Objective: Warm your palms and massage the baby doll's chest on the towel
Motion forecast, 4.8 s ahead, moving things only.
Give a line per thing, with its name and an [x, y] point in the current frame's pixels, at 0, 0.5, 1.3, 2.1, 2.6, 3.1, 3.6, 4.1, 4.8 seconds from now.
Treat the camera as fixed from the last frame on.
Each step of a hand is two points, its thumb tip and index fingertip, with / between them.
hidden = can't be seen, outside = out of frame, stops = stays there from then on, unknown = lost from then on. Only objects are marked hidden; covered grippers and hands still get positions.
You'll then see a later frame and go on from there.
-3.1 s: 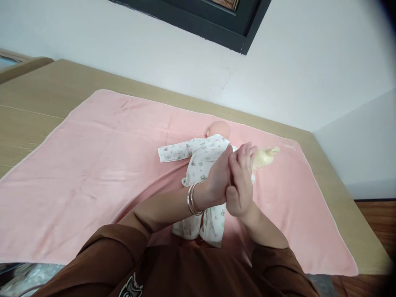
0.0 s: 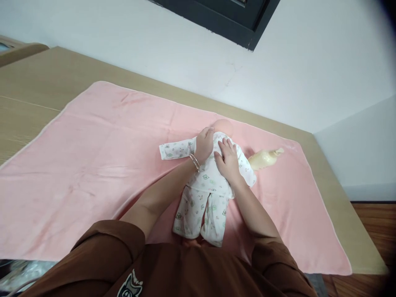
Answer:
left hand: [211, 128]/[216, 134] [214, 130]/[217, 138] [214, 139]/[217, 140] [215, 143]/[219, 138] [216, 146]/[216, 142] [216, 146]/[218, 144] [217, 146]/[222, 141] [220, 146]/[219, 139] [221, 146]/[221, 140]
right hand: [216, 152]/[217, 141] [221, 153]/[220, 145] [218, 154]/[218, 141] [224, 149]/[224, 140] stops

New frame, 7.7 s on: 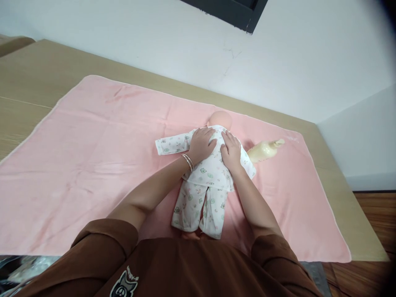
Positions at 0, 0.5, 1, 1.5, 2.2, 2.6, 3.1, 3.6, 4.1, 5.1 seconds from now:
left hand: [215, 139]/[216, 132] [216, 140]/[219, 134] [217, 141]/[219, 132] [217, 141]/[217, 140] [213, 134]/[217, 132] [213, 136]/[217, 132] [180, 146]/[178, 142] [177, 145]/[175, 143] [177, 140]/[178, 141] [264, 134]/[270, 138]
right hand: [223, 145]/[221, 134] [223, 145]/[221, 133] [223, 146]/[222, 133] [226, 147]/[224, 140] [217, 147]/[220, 133] [215, 148]/[215, 135] [216, 148]/[214, 137] [216, 148]/[214, 137] [216, 148]/[214, 137] [281, 158]/[275, 138]

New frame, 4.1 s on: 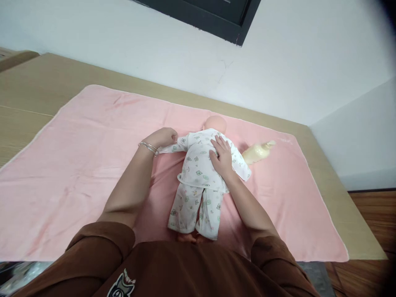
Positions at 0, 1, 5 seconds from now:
left hand: [174, 144]/[174, 144] [256, 136]/[262, 140] [230, 148]/[248, 139]
right hand: [211, 150]/[209, 140] [273, 158]/[266, 140] [202, 206]/[224, 155]

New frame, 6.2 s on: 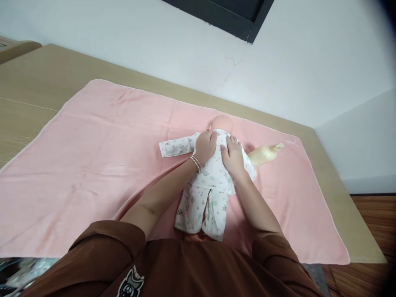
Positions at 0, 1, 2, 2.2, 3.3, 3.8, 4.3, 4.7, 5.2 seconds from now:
left hand: [215, 131]/[217, 140] [217, 140]/[218, 136] [219, 140]/[218, 137] [221, 143]/[220, 137] [217, 142]/[217, 135] stops

